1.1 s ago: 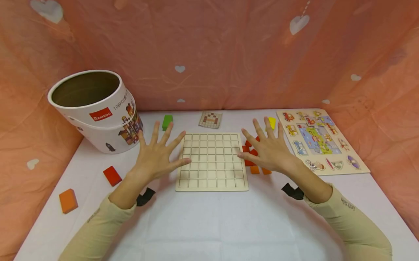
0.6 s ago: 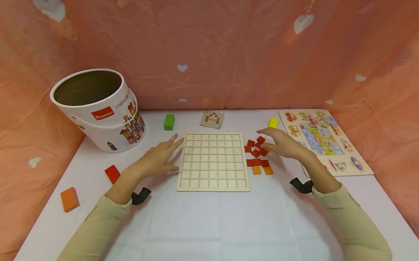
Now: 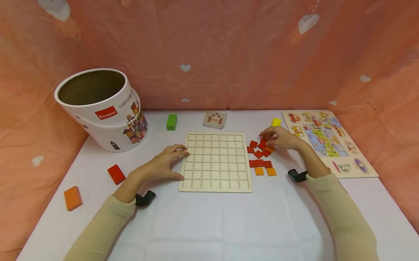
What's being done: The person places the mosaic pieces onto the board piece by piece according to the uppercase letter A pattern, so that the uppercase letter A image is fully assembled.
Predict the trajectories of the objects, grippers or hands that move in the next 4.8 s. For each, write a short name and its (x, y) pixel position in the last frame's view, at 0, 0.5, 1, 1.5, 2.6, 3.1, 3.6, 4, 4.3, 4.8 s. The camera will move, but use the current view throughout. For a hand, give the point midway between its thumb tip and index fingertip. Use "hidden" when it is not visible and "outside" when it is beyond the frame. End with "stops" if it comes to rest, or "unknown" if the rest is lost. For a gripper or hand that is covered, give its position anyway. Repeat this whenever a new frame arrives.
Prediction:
red square mosaic tile: (264, 140) (263, 141) (233, 131) (215, 136) stops
red square mosaic tile: (262, 146) (262, 146) (262, 146) (262, 146) (262, 146) (262, 146) (259, 147) (260, 146) (257, 140) (214, 140)
right hand: (260, 140) (261, 141) (231, 130) (213, 134) (248, 137) (255, 145) (256, 146) (257, 146) (253, 142) (212, 137)

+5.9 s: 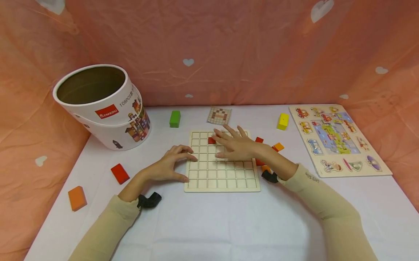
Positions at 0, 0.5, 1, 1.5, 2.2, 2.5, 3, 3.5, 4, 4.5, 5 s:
red square mosaic tile: (273, 151) (273, 151) (273, 151) (273, 150) (234, 134) (228, 137) (228, 141) stops
right hand: (211, 144) (217, 147) (265, 147) (270, 151) (233, 133) (227, 136) (225, 138) (225, 140) (231, 139) (261, 153) (271, 163)

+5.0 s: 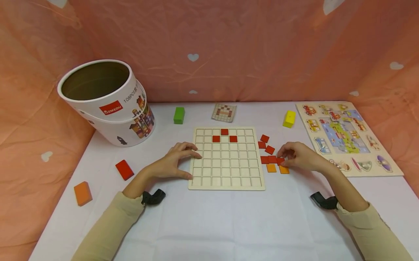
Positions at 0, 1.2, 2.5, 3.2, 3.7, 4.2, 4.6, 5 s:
red square mosaic tile: (280, 160) (210, 144) stops
red square mosaic tile: (264, 138) (264, 138) (264, 138) (257, 134) (212, 149) (208, 154) stops
right hand: (277, 161) (206, 142) (259, 134) (254, 134) (210, 146) (205, 152) (205, 153) (215, 148)

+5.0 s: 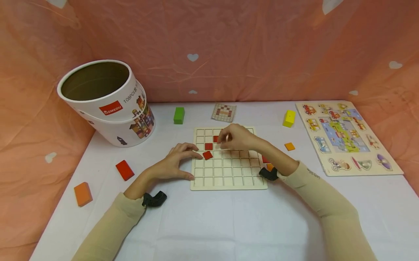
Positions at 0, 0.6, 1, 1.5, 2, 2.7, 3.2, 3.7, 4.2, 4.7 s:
red square mosaic tile: (274, 158) (274, 158) (274, 158) (273, 158) (273, 158) (264, 152) (218, 158) (209, 162) stops
right hand: (215, 148) (205, 168) (206, 169) (232, 155) (271, 159) (260, 153) (216, 157) (206, 161) (208, 175) (242, 151)

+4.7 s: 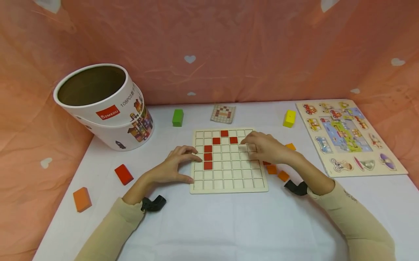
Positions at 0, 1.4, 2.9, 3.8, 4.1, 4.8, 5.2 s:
red square mosaic tile: hidden hidden (263, 147) (244, 155) stops
right hand: (242, 153) (242, 144) (261, 147) (242, 151) (242, 152) (262, 159) (264, 160)

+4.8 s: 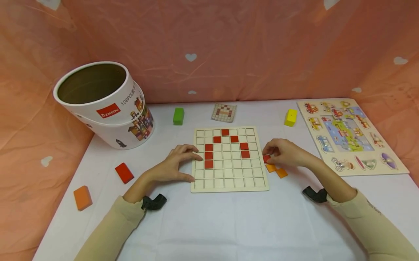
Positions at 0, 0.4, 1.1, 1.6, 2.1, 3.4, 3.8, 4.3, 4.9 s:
red square mosaic tile: (266, 158) (268, 160) (268, 156) (247, 160) stops
orange square mosaic tile: (291, 146) (291, 146) (291, 146) (291, 146) (291, 146) (291, 146) (293, 147) (251, 147) (221, 152)
right hand: (263, 158) (265, 159) (263, 157) (248, 158) (245, 166) (286, 146) (288, 148) (249, 145) (218, 151)

